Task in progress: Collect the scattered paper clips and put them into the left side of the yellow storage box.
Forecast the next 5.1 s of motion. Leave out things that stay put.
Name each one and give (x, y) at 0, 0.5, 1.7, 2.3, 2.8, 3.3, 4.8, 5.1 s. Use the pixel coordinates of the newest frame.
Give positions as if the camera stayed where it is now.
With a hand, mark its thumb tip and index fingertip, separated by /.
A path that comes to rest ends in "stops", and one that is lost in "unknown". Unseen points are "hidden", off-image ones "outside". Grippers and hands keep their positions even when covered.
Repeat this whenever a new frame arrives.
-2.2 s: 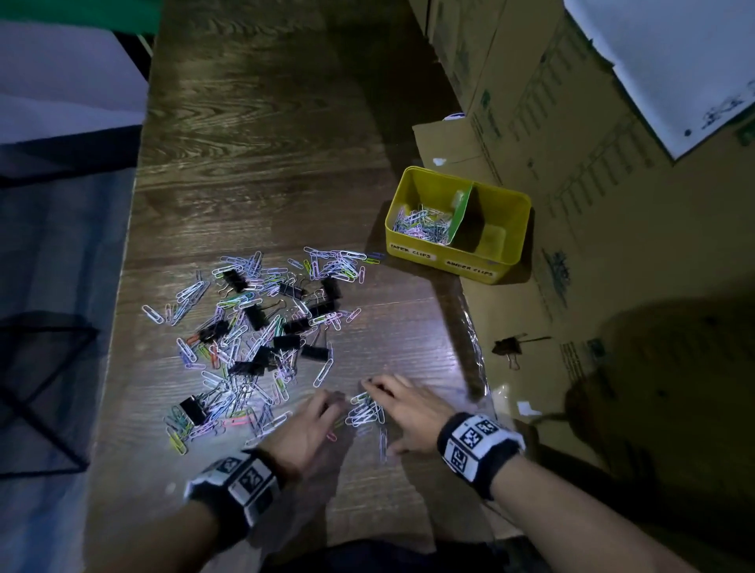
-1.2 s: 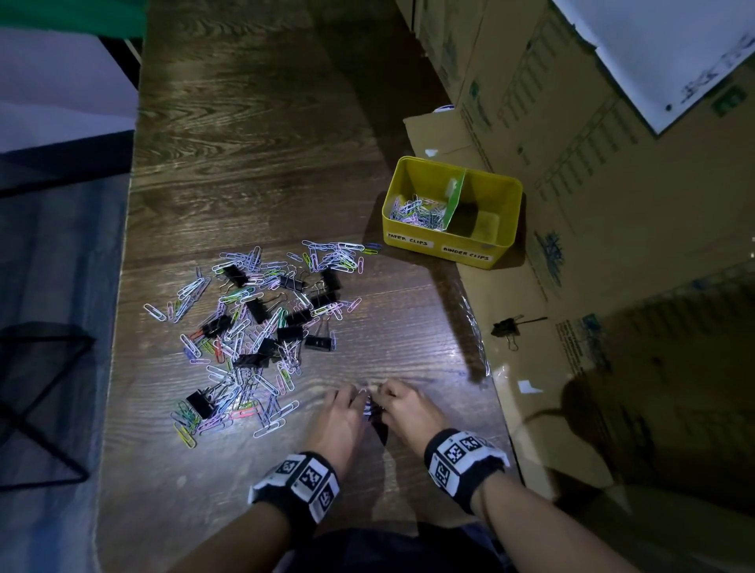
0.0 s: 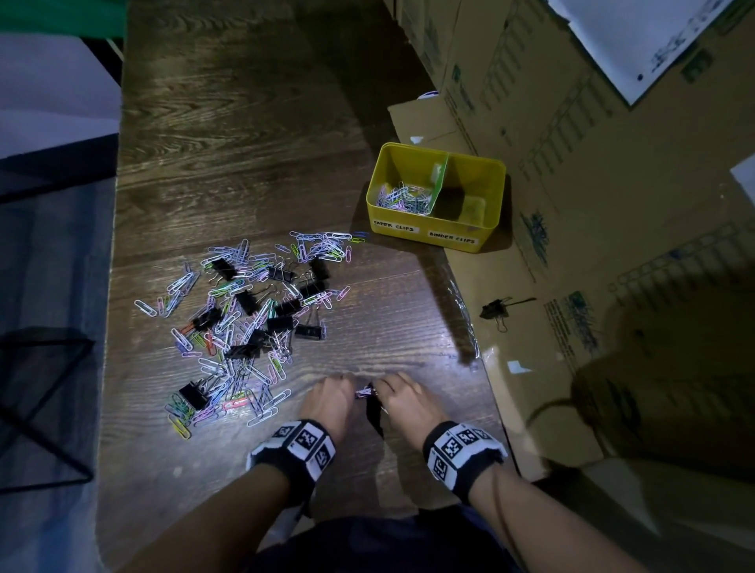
small bunch of paper clips: (365, 391) (366, 391) (356, 374) (390, 173) (407, 162) hidden hidden hidden
black binder clip: (193, 396) (193, 396) (193, 396) hidden hidden hidden (169, 368) (169, 331)
left hand: (349, 399)/(351, 381) (353, 400)/(360, 381) (336, 382)/(334, 383) (390, 178)/(390, 180) (383, 181)/(390, 178) (226, 306)/(230, 300) (184, 379)/(179, 360) (180, 340)/(169, 319)
right hand: (393, 405)/(380, 387) (400, 432)/(392, 422) (393, 391)/(393, 394) (414, 277)/(411, 272) (416, 162)/(417, 168) (353, 204)/(356, 187) (319, 389)/(331, 376) (324, 407)/(346, 360)

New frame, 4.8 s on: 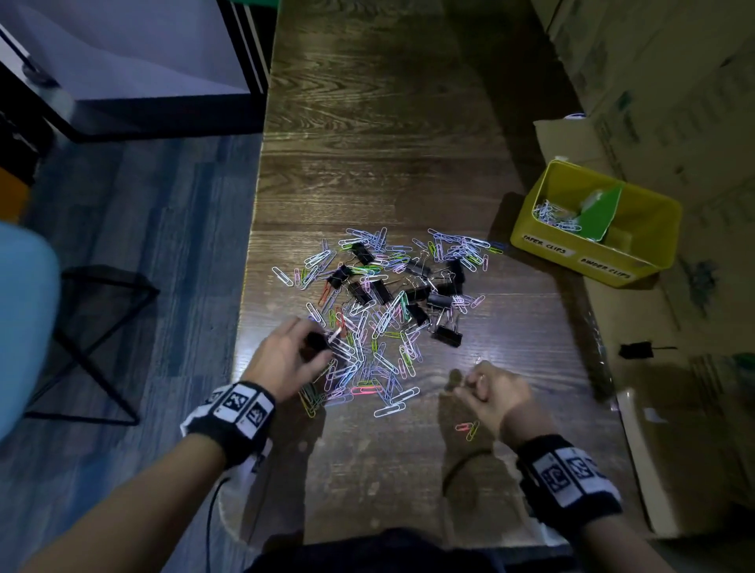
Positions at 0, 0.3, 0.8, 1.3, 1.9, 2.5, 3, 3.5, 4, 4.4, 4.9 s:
tangled bunch of paper clips: hidden hidden (378, 373) (430, 383) (429, 399) (427, 394) (460, 344) (600, 186) (564, 208) hidden hidden
black binder clip: (315, 343) (312, 305) stops
left hand: (330, 357)/(323, 336) (323, 316)/(312, 293) (363, 375)/(340, 343) (416, 379)/(404, 342) (427, 401)/(424, 360) (413, 395)/(418, 384) (444, 345)/(450, 331) (582, 182)/(591, 165) (559, 198)/(564, 192) (468, 311)/(479, 317) (402, 422)/(409, 394)
right hand: (454, 394)/(467, 384) (454, 414)/(475, 370) (432, 416)/(453, 378) (436, 415)/(467, 355) (427, 434)/(436, 356) (444, 400)/(442, 379) (483, 368)/(485, 352) (606, 206)/(613, 201) (579, 193)/(575, 184) (511, 300)/(504, 291) (426, 446)/(434, 361)

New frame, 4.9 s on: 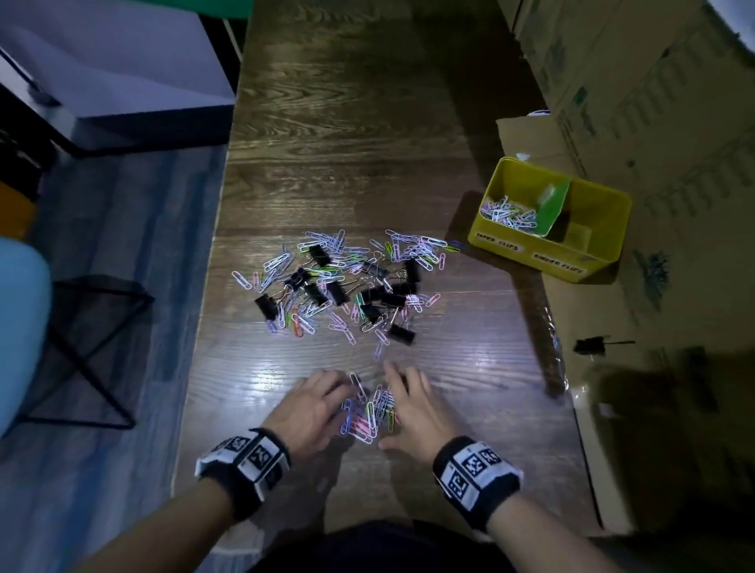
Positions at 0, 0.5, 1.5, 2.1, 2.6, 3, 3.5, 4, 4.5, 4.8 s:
bunch of colored paper clips: (369, 412) (370, 409) (397, 361) (529, 272) (558, 188) (504, 206) hidden hidden hidden hidden
few blue, white and pink paper clips: hidden hidden (367, 407) (367, 407) (367, 407) (367, 407) (367, 410) (382, 416) (381, 425) (379, 425)
left hand: (349, 419)/(358, 392) (359, 425)/(369, 379) (347, 381)/(354, 353) (491, 208)/(496, 188) (508, 207)/(527, 206) (449, 250)/(466, 253) (359, 426)/(367, 392) (376, 438)/(385, 404) (362, 448)/(374, 432) (351, 441)/(367, 425)
right hand: (374, 443)/(385, 360) (372, 437)/(371, 384) (403, 374)/(404, 346) (530, 281)/(540, 252) (556, 189)/(563, 174) (504, 207)/(514, 187) (453, 410)/(452, 400) (392, 449)/(393, 373) (398, 414)/(395, 411) (407, 417)/(394, 407)

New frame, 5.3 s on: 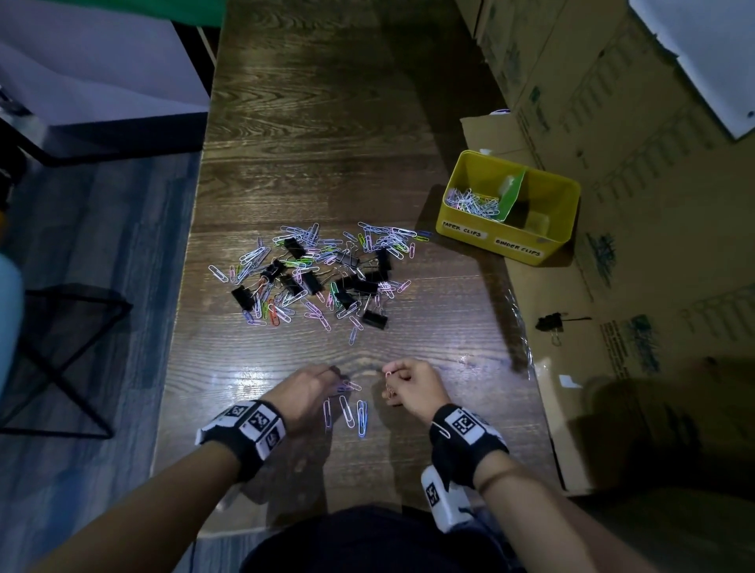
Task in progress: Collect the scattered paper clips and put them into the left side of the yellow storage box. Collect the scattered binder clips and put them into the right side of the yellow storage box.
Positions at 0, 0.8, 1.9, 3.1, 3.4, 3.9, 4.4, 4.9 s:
yellow storage box: (508, 208) (508, 208) (508, 208) (508, 208) (508, 208) (508, 208) (505, 202) (511, 247)
few blue, white and pink paper clips: (348, 408) (349, 397) (306, 376) (370, 386) (371, 384) (508, 230) (485, 173) hidden
left hand: (338, 387)/(341, 388) (327, 394)/(307, 413) (303, 381)/(305, 382) (362, 383)/(365, 378) (355, 375)/(351, 379) (457, 176)/(457, 176) (486, 221)/(470, 230) (383, 231)/(394, 224)
right hand: (388, 379)/(382, 377) (368, 403)/(367, 404) (367, 396)/(378, 401) (378, 385)/(381, 380) (389, 379)/(388, 388) (503, 210)/(510, 212) (490, 160)/(487, 165) (464, 230)/(454, 223)

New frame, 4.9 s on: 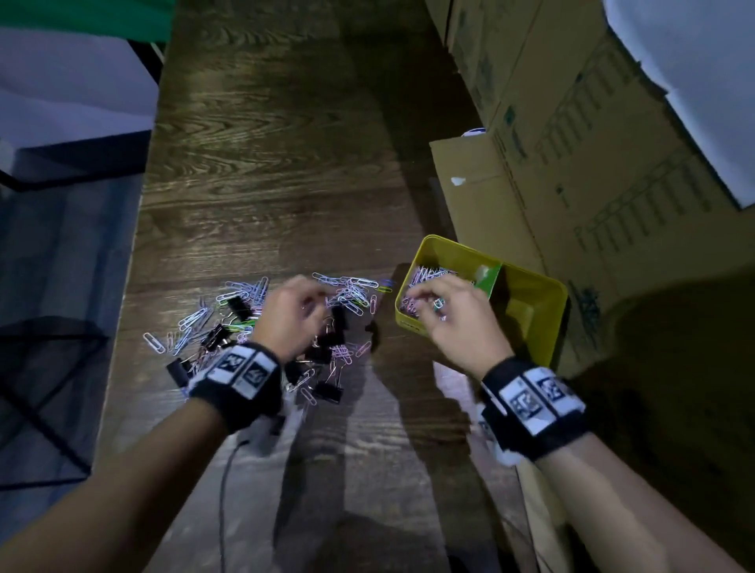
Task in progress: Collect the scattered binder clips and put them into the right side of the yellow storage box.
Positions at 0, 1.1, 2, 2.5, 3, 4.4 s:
black binder clip: (328, 392) (328, 392) (330, 394) (404, 378) (427, 371) (427, 372)
black binder clip: (339, 317) (339, 317) (339, 317) (339, 317) (342, 320) (291, 249)
black binder clip: hidden (291, 321) (291, 321) (284, 290) (268, 247) (268, 247)
bunch of black binder clips: hidden (283, 361) (242, 513) stops
left hand: (327, 300)/(340, 290) (291, 372)/(288, 352) (280, 351)/(276, 319) (283, 290)/(285, 290) (350, 332)/(348, 304) (334, 395)/(346, 359)
right hand: (417, 302)/(405, 295) (297, 361)/(306, 349) (323, 408)/(323, 380) (395, 390)/(393, 375) (414, 376)/(424, 352) (346, 411)/(351, 370)

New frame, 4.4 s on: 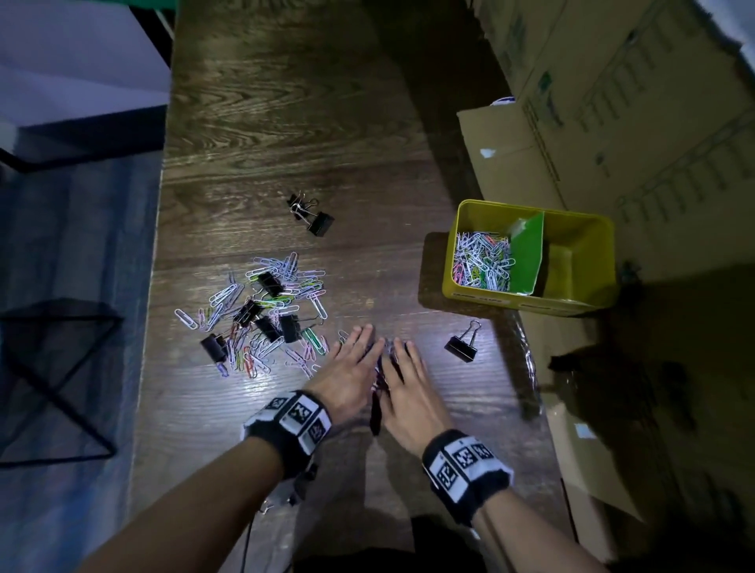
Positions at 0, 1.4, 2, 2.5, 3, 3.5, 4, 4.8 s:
large bunch of paper clips: (380, 364) (375, 372) (383, 362) (447, 303) (525, 219) (477, 250) hidden hidden
left hand: (370, 369)/(380, 334) (366, 383)/(369, 354) (340, 368)/(339, 357) (414, 265)/(418, 254) (487, 255)/(489, 255) (371, 321)/(386, 307) (358, 400)/(370, 347) (361, 391)/(373, 381)
right hand: (383, 385)/(386, 345) (390, 389)/(385, 357) (399, 376)/(405, 349) (450, 336)/(465, 299) (522, 243)/(534, 216) (472, 262)/(483, 230) (387, 417)/(405, 349) (399, 396)/(390, 381)

